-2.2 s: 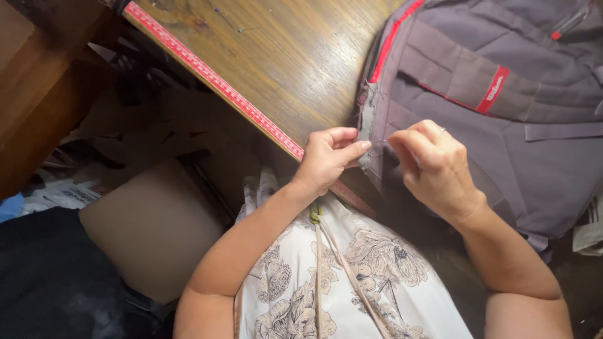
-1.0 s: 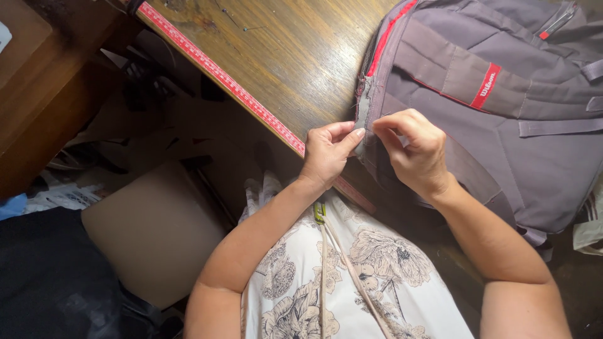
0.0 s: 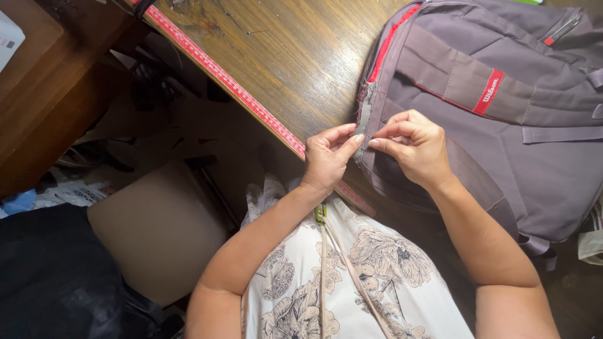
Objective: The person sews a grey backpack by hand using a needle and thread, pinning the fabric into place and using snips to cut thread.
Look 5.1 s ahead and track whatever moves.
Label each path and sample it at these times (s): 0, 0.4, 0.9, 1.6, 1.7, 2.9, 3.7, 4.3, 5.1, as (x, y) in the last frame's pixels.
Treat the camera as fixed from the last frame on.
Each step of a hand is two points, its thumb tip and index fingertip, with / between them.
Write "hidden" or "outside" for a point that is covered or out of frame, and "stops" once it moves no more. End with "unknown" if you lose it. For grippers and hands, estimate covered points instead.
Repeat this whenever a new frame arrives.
grey backpack with red lining: (494, 111) (492, 111) (491, 112) (491, 111) (490, 110) (476, 105) (483, 108) (475, 101) (471, 104)
red-headed sewing pin: (370, 137) (370, 136) (371, 136) (370, 134) (370, 133) (365, 118) (373, 110) (359, 97) (353, 105)
left hand: (363, 135)/(355, 122) (359, 133)/(358, 126) (359, 133)/(363, 127) (360, 136)/(364, 128) (360, 140)/(366, 137) (362, 136)/(359, 141) (362, 149)/(361, 133) (349, 128)/(347, 133) (347, 126)/(345, 122)
right hand: (372, 142)/(377, 133) (374, 139)/(378, 135) (375, 138)/(379, 135) (370, 140)/(379, 131) (370, 155)/(389, 136) (374, 153)/(379, 137) (376, 137)/(375, 128) (366, 126)/(369, 122) (348, 143)/(354, 133)

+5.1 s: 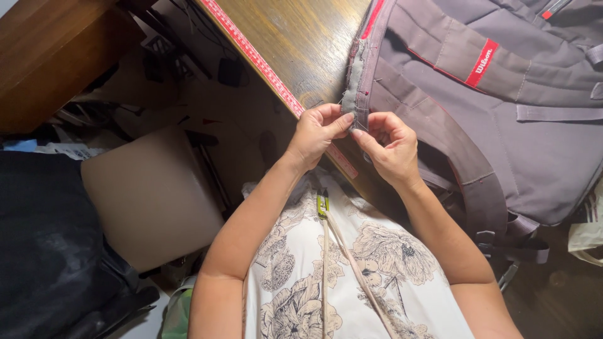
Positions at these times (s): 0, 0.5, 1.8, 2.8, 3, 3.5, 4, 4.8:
grey backpack with red lining: (487, 92) (488, 94) (488, 93) (486, 93) (480, 96) (491, 90) (501, 94) (500, 88)
left hand: (354, 114)/(352, 111) (361, 117)/(360, 113) (356, 112)/(358, 110) (358, 119)/(355, 118) (359, 114)/(354, 114) (358, 104)/(354, 103) (370, 124)/(371, 115) (361, 114)/(350, 108)
right hand: (355, 131)/(361, 122) (355, 133)/(369, 123) (359, 128)/(363, 121) (360, 131)/(369, 123) (363, 124)/(370, 116) (363, 73)/(381, 59) (262, 21)/(267, 8) (379, 115)/(388, 116)

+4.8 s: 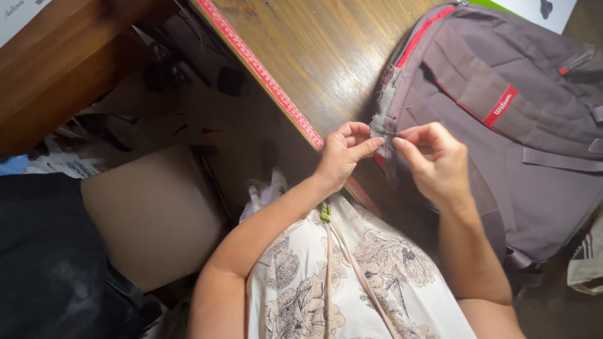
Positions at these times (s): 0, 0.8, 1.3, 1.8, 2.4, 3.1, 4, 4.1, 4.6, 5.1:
right hand: (399, 141)/(408, 142) (389, 135)/(401, 137) (392, 131)/(398, 130) (393, 131)/(397, 133) (388, 131)/(392, 138) (393, 130)/(396, 132) (392, 129)/(394, 125) (393, 131)/(394, 123) (391, 141)/(404, 124) (389, 137)/(395, 132)

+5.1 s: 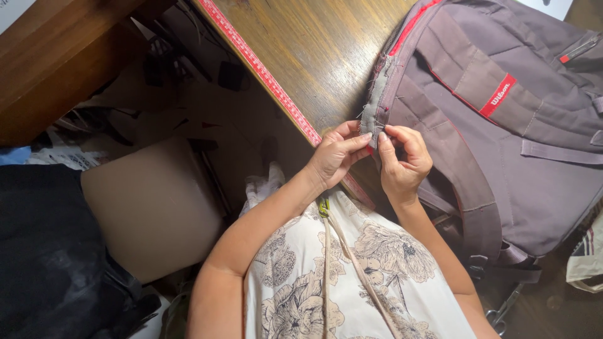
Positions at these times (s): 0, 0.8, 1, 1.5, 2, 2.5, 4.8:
left hand: (372, 134)/(370, 123) (371, 134)/(370, 124) (374, 142)/(371, 126) (373, 141)/(372, 124) (379, 108)/(371, 103) (391, 81)/(380, 71) (377, 71)/(387, 65)
right hand: (383, 132)/(388, 127) (384, 123)/(385, 121) (385, 127)/(390, 121) (373, 146)/(393, 130) (373, 147)/(391, 132) (373, 147)/(390, 133) (452, 162)/(505, 120)

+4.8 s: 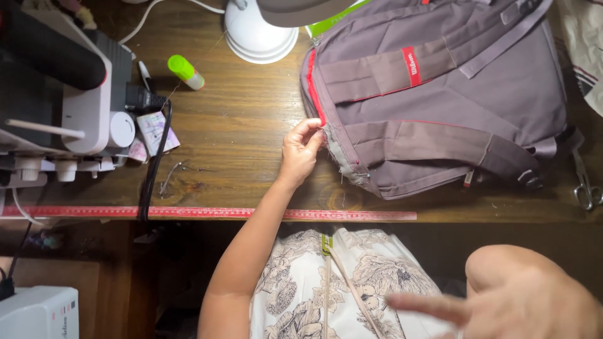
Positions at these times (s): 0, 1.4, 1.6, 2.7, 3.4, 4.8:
grey backpack with red lining: (435, 94) (427, 89) (427, 83) (443, 66) (434, 81) (439, 78)
left hand: (322, 131)/(323, 121) (348, 110)/(345, 98) (359, 104)/(358, 86) (374, 86)/(374, 76) (367, 84)/(365, 84) (424, 109)/(409, 113)
right hand: (457, 246)/(460, 197) (361, 108)/(359, 97) (375, 97)/(374, 88) (381, 82)/(382, 80) (404, 113)/(411, 101) (420, 130)/(425, 123)

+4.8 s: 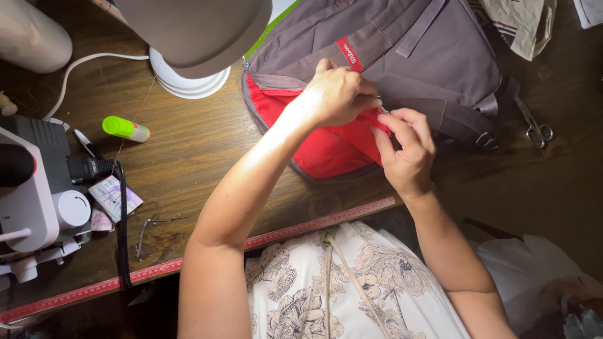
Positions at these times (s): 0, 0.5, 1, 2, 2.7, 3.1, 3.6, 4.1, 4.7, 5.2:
grey backpack with red lining: (382, 71) (380, 70) (379, 70) (386, 71) (387, 75) (386, 75) (382, 74) (374, 76) (366, 71) (363, 66)
left hand: (377, 102)/(365, 108) (376, 98)/(364, 105) (373, 100)/(371, 102) (380, 121)/(384, 114) (380, 124)/(375, 123) (380, 121)/(374, 123) (321, 118)/(316, 95) (320, 106)/(318, 104) (314, 119)/(306, 102) (311, 100)/(309, 96)
right hand: (379, 124)/(381, 117) (381, 134)/(381, 132) (379, 110)/(381, 112) (434, 212)/(439, 213) (381, 140)/(375, 143) (372, 129)/(392, 125) (380, 117)/(381, 114) (358, 130)/(367, 124) (335, 103)/(339, 93) (326, 101)/(323, 88)

